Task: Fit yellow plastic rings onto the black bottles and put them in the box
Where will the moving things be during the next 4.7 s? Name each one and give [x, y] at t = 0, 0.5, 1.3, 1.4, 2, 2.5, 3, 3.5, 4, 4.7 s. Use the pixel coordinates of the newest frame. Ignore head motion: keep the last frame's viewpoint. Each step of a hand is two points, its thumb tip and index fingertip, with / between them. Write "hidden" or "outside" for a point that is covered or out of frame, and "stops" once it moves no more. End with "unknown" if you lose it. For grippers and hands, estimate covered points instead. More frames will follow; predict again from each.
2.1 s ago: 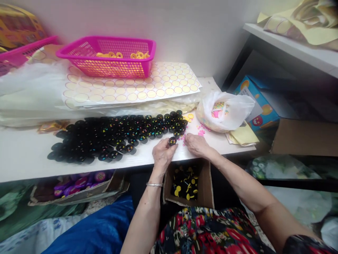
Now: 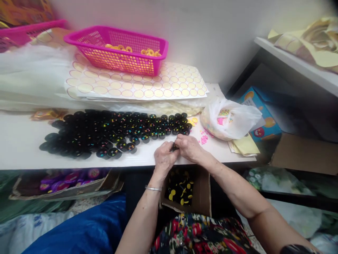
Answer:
yellow plastic ring: hidden [194, 121] [193, 120] [193, 120] [196, 155] [184, 166] [179, 146] stops
left hand: [178, 149]/[175, 152] [177, 149]/[175, 151] [177, 151]/[175, 149] [176, 152]/[174, 145] [193, 156]/[196, 158] [185, 159]/[185, 166] [171, 147]/[171, 147] [177, 142]/[177, 142] [177, 142]/[177, 141] [178, 141]/[180, 143]
right hand: [179, 145]/[178, 149] [200, 123]/[196, 121] [196, 121]/[195, 118] [197, 122]/[197, 120] [199, 157]/[196, 159] [182, 172]/[180, 160] [176, 150]/[179, 146] [176, 147]/[177, 146] [179, 144]/[178, 145] [190, 147]/[188, 148]

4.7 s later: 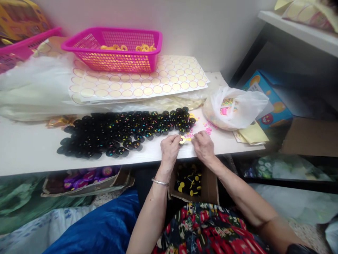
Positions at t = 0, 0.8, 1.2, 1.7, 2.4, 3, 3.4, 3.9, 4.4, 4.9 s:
black bottle: [181, 144] [182, 143] [182, 144] [187, 144] [195, 164] [191, 168] [191, 170] hidden hidden hidden
yellow plastic ring: [183, 140] [183, 140] [183, 141] [188, 140] [198, 162] [195, 166] [194, 166] hidden hidden hidden
left hand: [181, 136]/[182, 137] [183, 135]/[183, 140] [183, 136]/[183, 138] [182, 147]/[180, 136] [201, 165]/[201, 159] [199, 168]/[198, 163] [195, 169]/[199, 167] [155, 157]/[155, 154] [184, 138]/[180, 135] [183, 136]/[180, 140]
right hand: [193, 140]/[191, 141] [181, 144]/[179, 138] [180, 144]/[179, 138] [188, 148]/[188, 137] [198, 176]/[189, 151] [194, 175]/[189, 159] [191, 171]/[188, 163] [184, 183]/[186, 179] [185, 183]/[185, 183] [196, 139]/[195, 140]

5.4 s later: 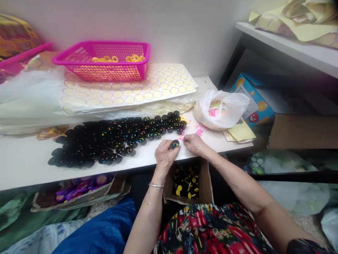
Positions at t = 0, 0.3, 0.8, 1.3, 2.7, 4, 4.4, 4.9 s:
right hand: [186, 143]/[184, 146] [186, 143]/[184, 146] [187, 147]/[185, 147] [183, 141]/[182, 143] [178, 143]/[176, 145] [189, 142]/[189, 144] [189, 143]/[188, 145] [176, 143]/[178, 146]

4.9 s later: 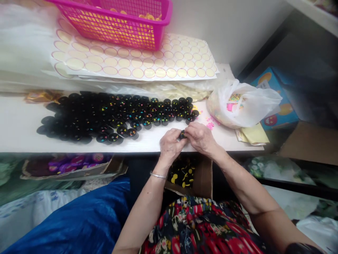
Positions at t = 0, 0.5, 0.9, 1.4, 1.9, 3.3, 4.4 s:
yellow plastic ring: hidden hidden hidden [198, 108] [196, 108] [188, 136] [188, 132]
left hand: [185, 139]/[184, 136] [185, 138]/[184, 137] [184, 138]/[184, 138] [186, 138]/[184, 135] [185, 138]/[183, 133] [186, 134]/[184, 133] [185, 129]/[183, 128]
right hand: [185, 133]/[187, 137] [187, 132]/[187, 139] [187, 134]/[185, 138] [191, 132]/[189, 134] [200, 113]/[198, 113] [186, 141]/[185, 140] [183, 136]/[182, 133]

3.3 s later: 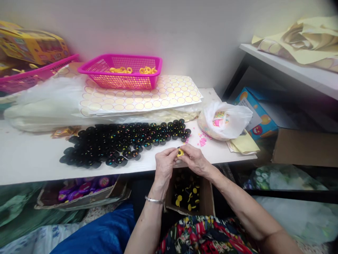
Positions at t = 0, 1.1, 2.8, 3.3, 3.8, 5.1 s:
black bottle: [180, 154] [181, 152] hidden [219, 197] [215, 187] [204, 181]
yellow plastic ring: [181, 152] [182, 149] hidden [229, 198] [224, 187] [211, 181]

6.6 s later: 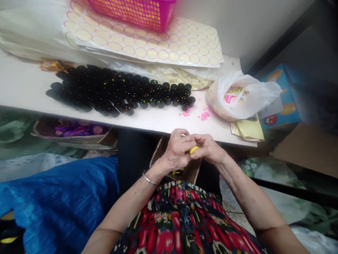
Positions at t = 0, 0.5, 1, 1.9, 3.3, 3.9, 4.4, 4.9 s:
pink basket of yellow rings: [129, 9] [129, 9] [129, 9] [129, 9] [129, 9] outside outside [141, 33]
left hand: [197, 151]/[196, 152] [186, 150]/[193, 144] [188, 154]/[195, 150] [192, 156]/[192, 147] [166, 146]/[165, 143] [143, 109]/[141, 108] [133, 102]/[132, 103] [144, 51]/[137, 41]
right hand: [192, 157]/[184, 142] [193, 152]/[186, 138] [197, 156]/[186, 144] [197, 158]/[197, 143] unknown

